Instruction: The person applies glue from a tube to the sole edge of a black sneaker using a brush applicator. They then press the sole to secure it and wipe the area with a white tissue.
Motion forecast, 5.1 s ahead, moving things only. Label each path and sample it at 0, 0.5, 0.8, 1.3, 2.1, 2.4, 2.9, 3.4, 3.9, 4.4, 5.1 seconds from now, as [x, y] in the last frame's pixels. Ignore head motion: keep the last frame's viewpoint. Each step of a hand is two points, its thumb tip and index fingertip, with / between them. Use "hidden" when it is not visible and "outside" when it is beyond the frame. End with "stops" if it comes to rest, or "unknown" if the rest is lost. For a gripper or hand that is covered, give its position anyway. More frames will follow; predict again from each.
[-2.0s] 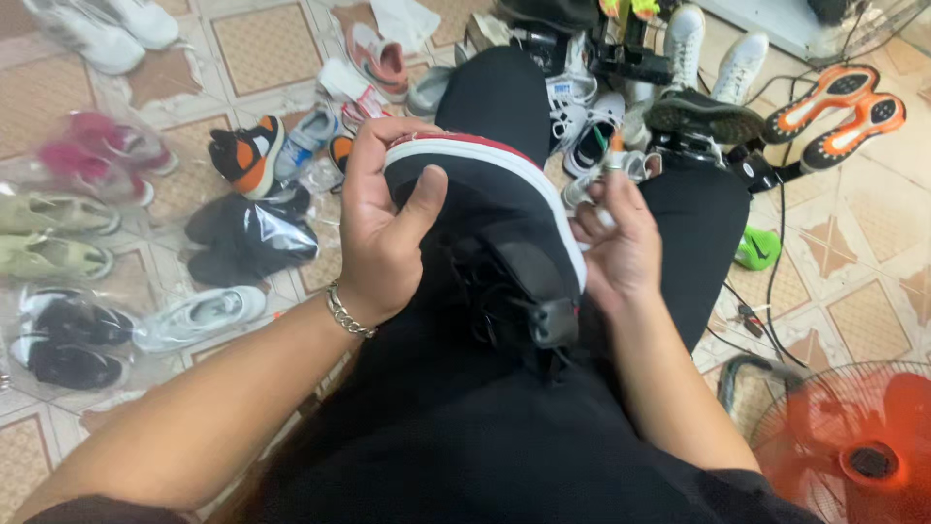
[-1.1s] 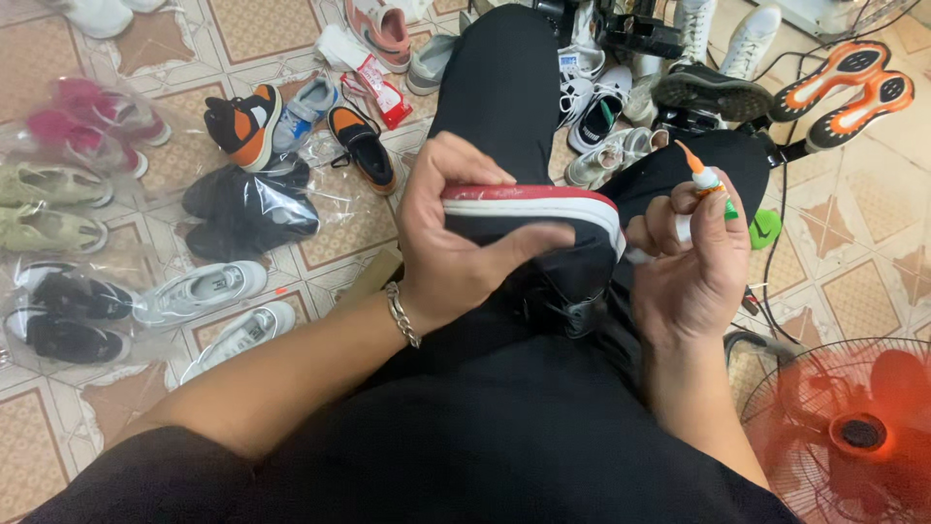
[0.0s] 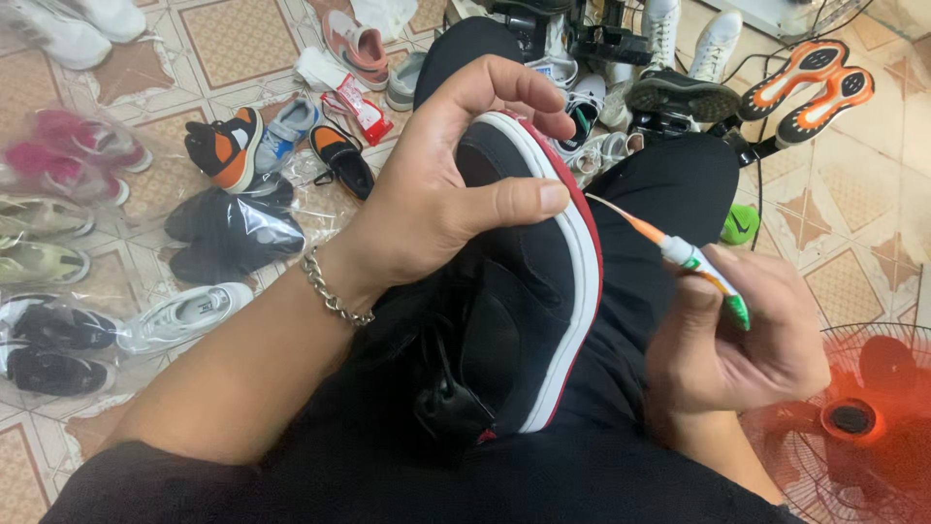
glue tube with orange nozzle: [684, 256] [651, 272] [653, 273] [671, 277] [671, 276] [666, 269] [649, 253] [647, 242] [656, 237] [670, 255] [693, 274]
left hand: [561, 194]/[553, 109] [577, 206]/[560, 135] [575, 203]/[560, 130] [575, 201]/[556, 130] [575, 206]/[558, 135] [576, 204]/[555, 135] [575, 201]/[556, 130] [576, 199]/[557, 126] [578, 205]/[562, 120] [570, 199]/[548, 117] [565, 185]/[542, 109]
right hand: [700, 280]/[714, 255] [658, 293]/[679, 282] [659, 290]/[682, 293] [687, 282]/[707, 290] [683, 287]/[707, 288] [684, 278]/[701, 284] [663, 256]/[679, 269] [663, 256]/[681, 256] [672, 250]/[689, 249] [686, 271]/[702, 264] [709, 292]/[727, 287]

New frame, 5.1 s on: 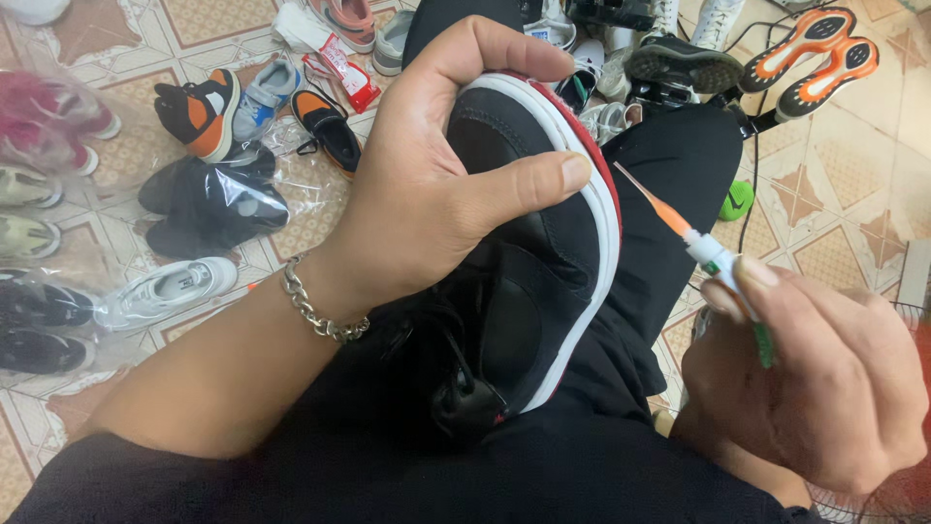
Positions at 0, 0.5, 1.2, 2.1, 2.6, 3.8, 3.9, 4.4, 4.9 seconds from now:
black sneaker with white and red sole: [524, 259] [523, 261] [528, 282] [529, 284] [529, 285] [529, 286] [529, 286] [526, 283] [518, 279]
glue tube with orange nozzle: [713, 258] [779, 170] [736, 160] [735, 171] [728, 173] [721, 179] [722, 178] [723, 175] [701, 207]
left hand: [581, 157]/[556, 67] [589, 173]/[567, 75] [607, 205]/[575, 120] [611, 197]/[574, 120] [612, 201]/[572, 125] [608, 204]/[570, 130] [608, 204]/[572, 126] [612, 197]/[568, 119] [592, 188]/[551, 115]
right hand: [730, 277]/[749, 271] [811, 201]/[795, 170] [769, 187]/[731, 188] [772, 200]/[738, 191] [761, 203]/[731, 190] [752, 208]/[726, 197] [755, 209]/[732, 197] [761, 202]/[729, 196] [729, 226]/[707, 219]

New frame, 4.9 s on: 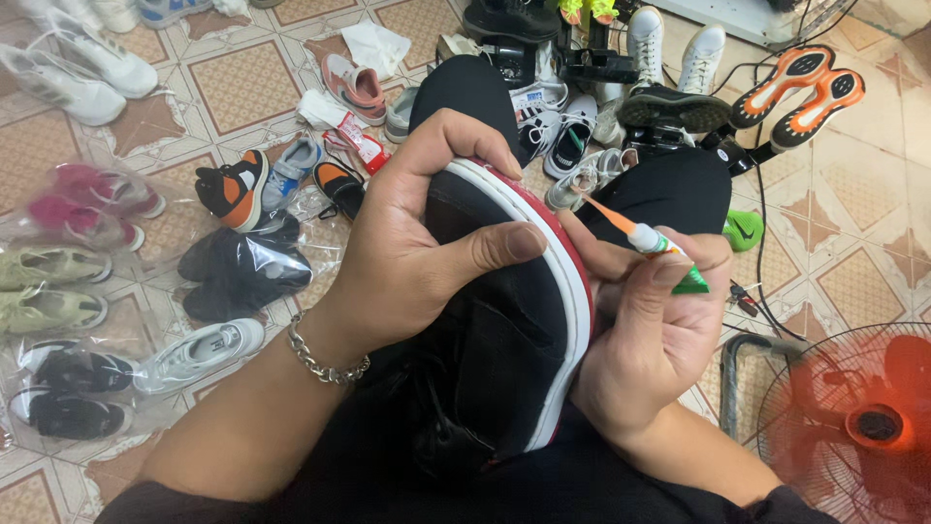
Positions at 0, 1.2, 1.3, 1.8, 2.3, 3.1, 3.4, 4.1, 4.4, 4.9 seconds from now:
black sneaker with white and red sole: [498, 316] [497, 306] [498, 304] [475, 285] [476, 292] [476, 295] [477, 290] [484, 293] [500, 279] [492, 286]
glue tube with orange nozzle: [653, 243] [678, 264] [681, 271] [671, 281] [630, 336] [625, 346] [704, 308] [662, 232] [628, 189] [619, 199]
small white tissue wad: hidden hidden hidden hidden hidden hidden hidden [619, 285] [601, 241] [597, 250]
left hand: [542, 236]/[508, 180] [530, 231]/[497, 176] [527, 229]/[492, 173] [494, 235]/[448, 140] [491, 245]/[446, 154] [494, 258]/[446, 161] [494, 250]/[449, 149] [507, 259]/[445, 147] [525, 245]/[471, 185] [527, 260]/[481, 217]
right hand: [676, 259]/[663, 253] [703, 282]/[694, 269] [706, 291]/[702, 285] [695, 301]/[691, 296] [643, 349]/[661, 341] [643, 360]/[662, 354] [734, 312]/[728, 319] [689, 246]/[655, 256] [650, 199]/[623, 200] [645, 209]/[620, 218]

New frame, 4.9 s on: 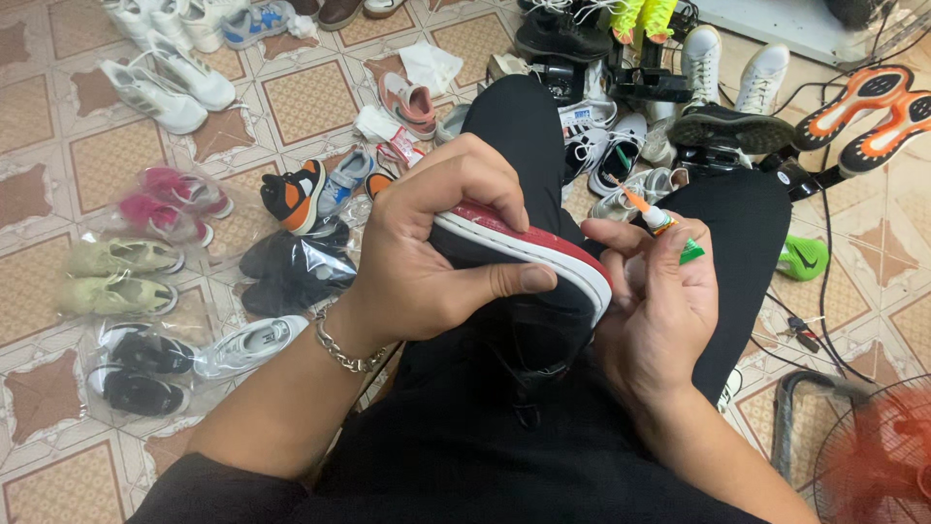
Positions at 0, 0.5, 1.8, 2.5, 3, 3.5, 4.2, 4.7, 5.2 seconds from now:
black sneaker with white and red sole: [527, 298] [529, 297] [528, 292] [529, 292] [524, 287] [525, 283] [520, 271] [508, 256] [507, 253]
glue tube with orange nozzle: [659, 221] [655, 225] [636, 220] [629, 224] [624, 223] [665, 206] [646, 214] [597, 201] [603, 216]
left hand: [561, 275]/[520, 233] [559, 268]/[522, 224] [553, 260]/[517, 218] [556, 258]/[519, 219] [553, 250]/[514, 211] [552, 246]/[514, 206] [532, 224]/[495, 186] [532, 208]/[475, 160] [548, 209]/[452, 128]
right hand: [686, 232]/[660, 239] [680, 235]/[655, 241] [657, 224]/[632, 233] [649, 229]/[626, 226] [645, 236]/[629, 212] [645, 222]/[638, 207] [647, 228]/[646, 199] [608, 206]/[592, 198] [611, 222]/[600, 230]

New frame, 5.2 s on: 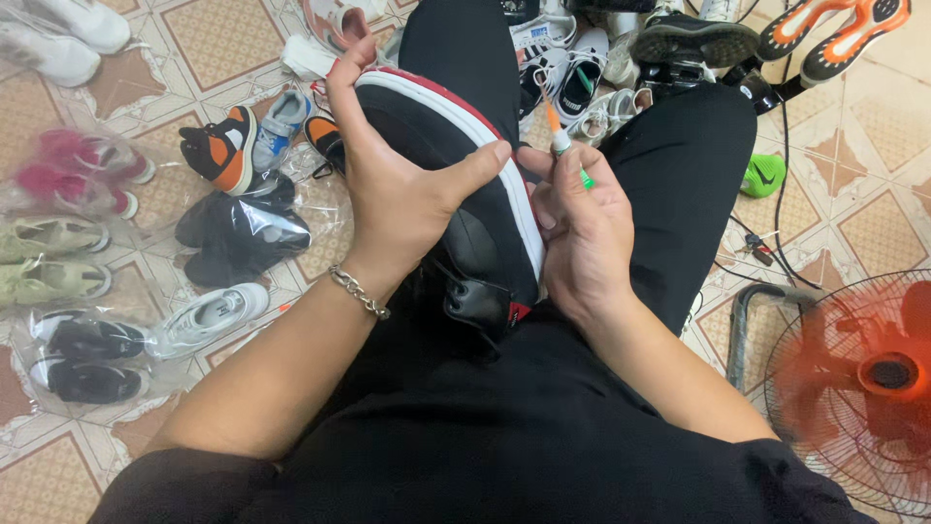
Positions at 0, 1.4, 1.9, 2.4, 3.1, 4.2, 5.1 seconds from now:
glue tube with orange nozzle: [563, 144] [556, 193] [564, 197] [558, 194] [556, 195] [567, 205] [571, 208]
left hand: [499, 141]/[373, 45] [500, 158]/[394, 61] [502, 162]/[394, 61] [500, 161]/[389, 64] [498, 161]/[388, 64] [493, 160]/[383, 66] [489, 154]/[377, 64]
right hand: [572, 151]/[560, 160] [564, 204]/[574, 193] [570, 207]/[583, 195] [564, 202]/[578, 190] [561, 204]/[575, 192] [572, 213]/[585, 201] [577, 216]/[588, 206]

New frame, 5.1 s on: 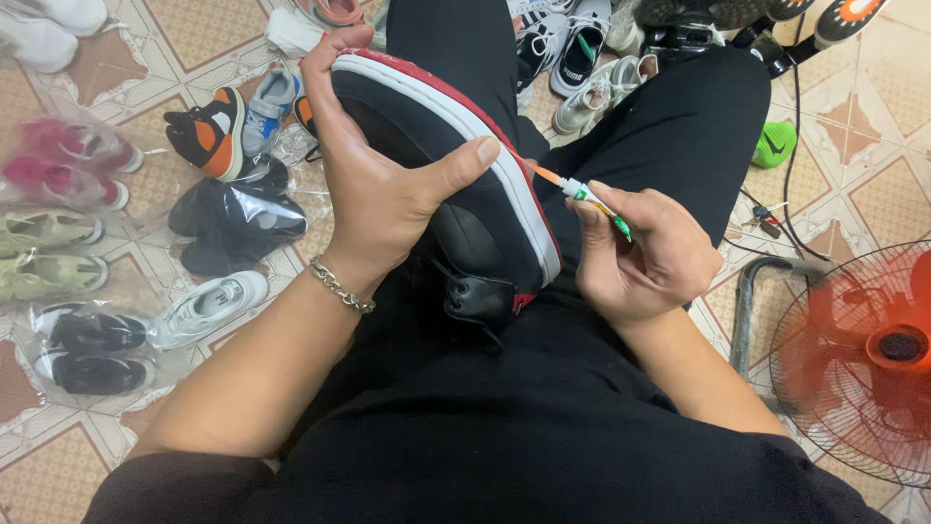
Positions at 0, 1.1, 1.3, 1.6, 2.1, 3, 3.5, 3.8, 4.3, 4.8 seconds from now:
black sneaker with white and red sole: [458, 183] [463, 173] [508, 96] [539, 42] outside outside outside outside outside outside
glue tube with orange nozzle: [579, 191] [591, 171] [678, 60] [757, 8] outside hidden hidden hidden hidden hidden
small white tissue wad: hidden hidden [666, 137] [745, 46] [889, 32] hidden hidden hidden hidden hidden
right hand: [585, 200]/[597, 187] [606, 177]/[610, 165] [693, 74]/[677, 61] outside outside [731, 205]/[716, 214] [836, 159]/[827, 141] [538, 161]/[547, 165] outside outside

